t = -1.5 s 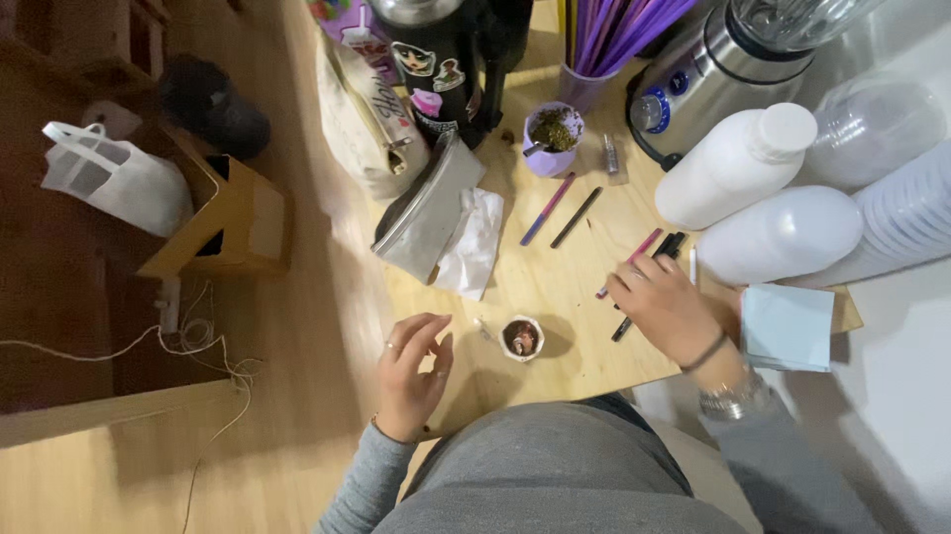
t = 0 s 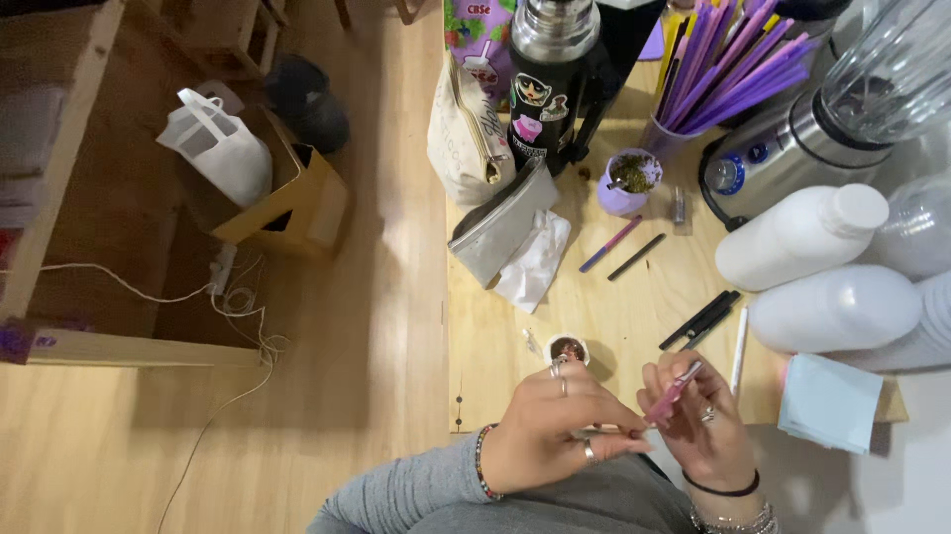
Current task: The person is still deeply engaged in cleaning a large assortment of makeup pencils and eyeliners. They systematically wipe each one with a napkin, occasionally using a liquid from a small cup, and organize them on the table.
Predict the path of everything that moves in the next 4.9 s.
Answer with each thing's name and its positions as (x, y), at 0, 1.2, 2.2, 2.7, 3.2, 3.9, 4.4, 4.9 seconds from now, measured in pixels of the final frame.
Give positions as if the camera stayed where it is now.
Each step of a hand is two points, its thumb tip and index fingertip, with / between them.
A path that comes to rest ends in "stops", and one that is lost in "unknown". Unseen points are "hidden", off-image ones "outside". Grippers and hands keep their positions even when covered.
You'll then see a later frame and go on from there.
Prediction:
white napkin: (535, 260) (535, 260) (535, 260) (535, 260) (540, 259) (576, 305) (609, 343) (606, 367)
black eyeliner pencil: (691, 322) (691, 322) (701, 302) (712, 348) (666, 359) (648, 346) (629, 357) (628, 381)
left hand: (639, 443)/(634, 422) (593, 269)/(586, 271) (657, 333)/(640, 316) (635, 377)/(635, 378) (539, 292)/(525, 302) (557, 304)/(546, 307) (592, 353)/(604, 331) (597, 347)/(602, 349)
right hand: (686, 382)/(671, 382) (734, 407)/(747, 414) (725, 390)/(738, 405) (725, 359)/(737, 355) (709, 349)/(693, 344) (658, 385)/(661, 368) (650, 393)/(647, 368) (636, 415)/(621, 387)

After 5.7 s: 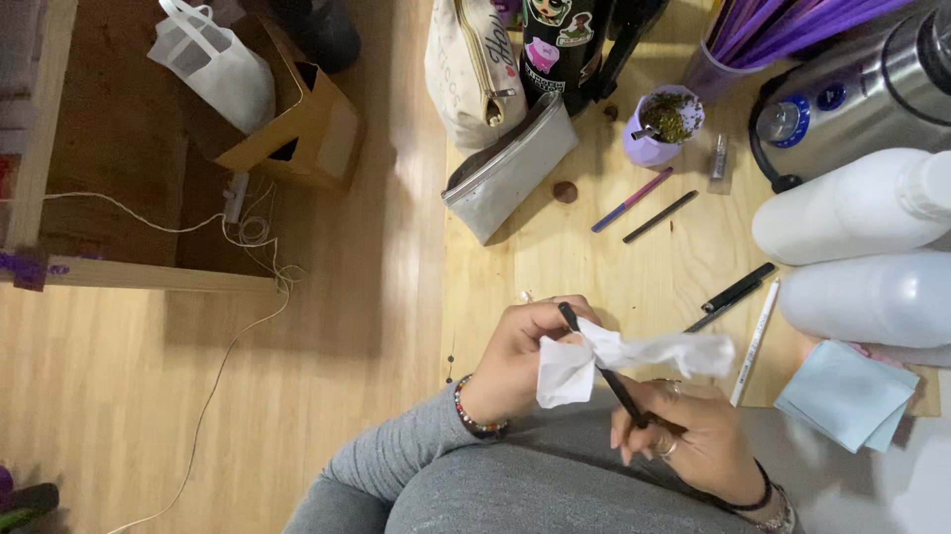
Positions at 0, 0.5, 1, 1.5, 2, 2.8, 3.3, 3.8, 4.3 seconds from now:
white napkin: (609, 356) (672, 422) (638, 396) (614, 396) (661, 263) (649, 302) (645, 302) (605, 284) (664, 321)
black eyeliner pencil: (608, 372) (604, 349) (618, 318) (667, 329) (636, 331) (627, 355) (627, 357) (645, 341) (636, 335)
left hand: (597, 341)/(601, 349) (633, 406)/(640, 403) (631, 371)/(609, 384) (635, 382)/(622, 366) (589, 321)/(620, 306) (616, 331)/(607, 319) (611, 325)/(609, 317) (564, 296)/(567, 289) (597, 333)/(629, 326)
right hand: (637, 431)/(609, 387) (648, 426)/(633, 405) (683, 405)/(671, 382) (645, 344)/(653, 346) (646, 361)/(635, 358) (634, 372)/(631, 349) (635, 375)/(629, 353) (669, 386)/(660, 355) (647, 361)/(641, 341)

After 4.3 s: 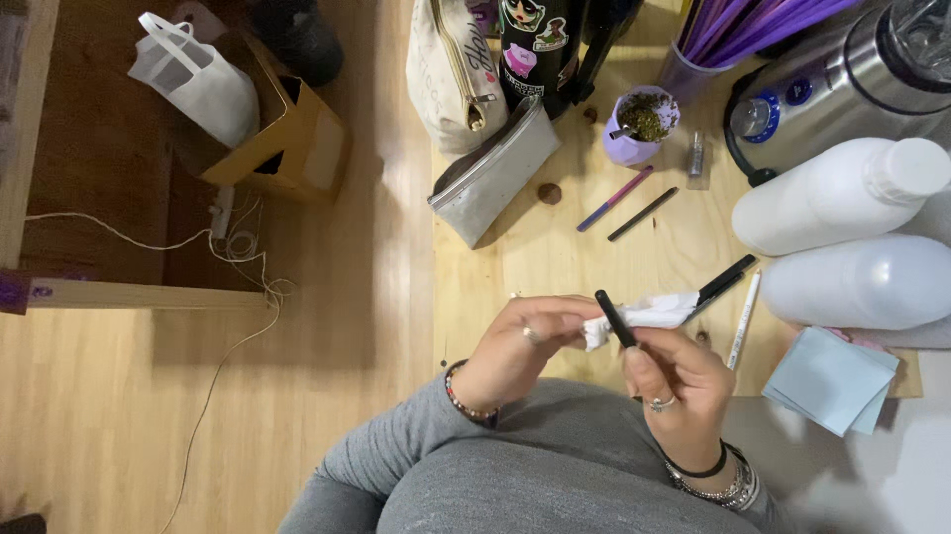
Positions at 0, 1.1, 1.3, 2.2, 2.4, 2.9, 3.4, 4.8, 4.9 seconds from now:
white napkin: (646, 314) (566, 365) (551, 358) (584, 341) (563, 323) (580, 317) (574, 302) hidden hidden
black eyeliner pencil: (620, 329) (642, 378) (622, 370) (654, 338) (610, 392) (609, 369) (607, 350) hidden hidden
left hand: (581, 327)/(612, 320) (581, 342)/(607, 332) (617, 386)/(629, 361) (567, 303)/(611, 321) (555, 279)/(572, 303) (560, 279)/(563, 304) (544, 273)/(552, 294) (468, 225)/(462, 197) (469, 223)/(469, 195)
right hand: (631, 354)/(625, 335) (653, 382)/(630, 369) (634, 390)/(615, 374) (658, 363)/(652, 344) (606, 396)/(594, 374) (607, 370)/(605, 352) (617, 365)/(615, 347) (500, 150)/(478, 145) (498, 158)/(478, 147)

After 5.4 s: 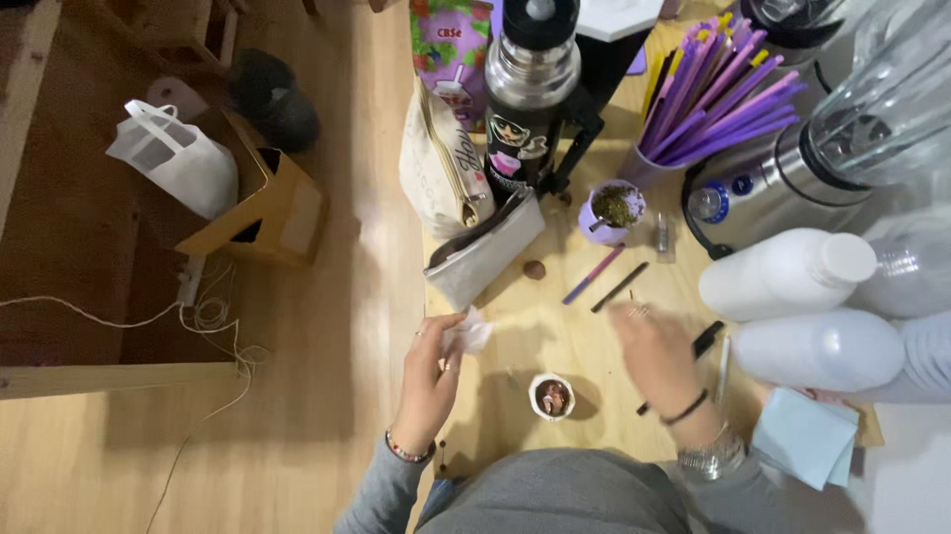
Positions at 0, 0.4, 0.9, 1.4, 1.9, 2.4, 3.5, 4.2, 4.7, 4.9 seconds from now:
white napkin: (468, 332) (477, 375) (493, 389) (516, 406) (562, 382) (633, 425) (553, 400) (579, 389) (574, 415) (601, 408)
slim black makeup pencil: (646, 406) (646, 406) (646, 406) (733, 421) (759, 460) (719, 478) (608, 512) (674, 517) (633, 498) (638, 463)
left hand: (455, 347)/(465, 320) (471, 373)/(456, 369) (473, 404)/(484, 393) (503, 417)/(511, 410) (540, 402)/(563, 401) (623, 446)/(641, 413) (550, 406)/(559, 403) (571, 419)/(584, 381) (565, 422)/(577, 409) (582, 447)/(601, 409)
right hand: (617, 324)/(608, 316) (642, 326)/(628, 307) (683, 405)/(685, 420) (657, 394)/(675, 427) (679, 452)/(688, 450) (637, 451)/(635, 436) (610, 474)/(616, 488) (643, 441)/(635, 445) (609, 444)/(623, 450) (605, 439)/(609, 444)

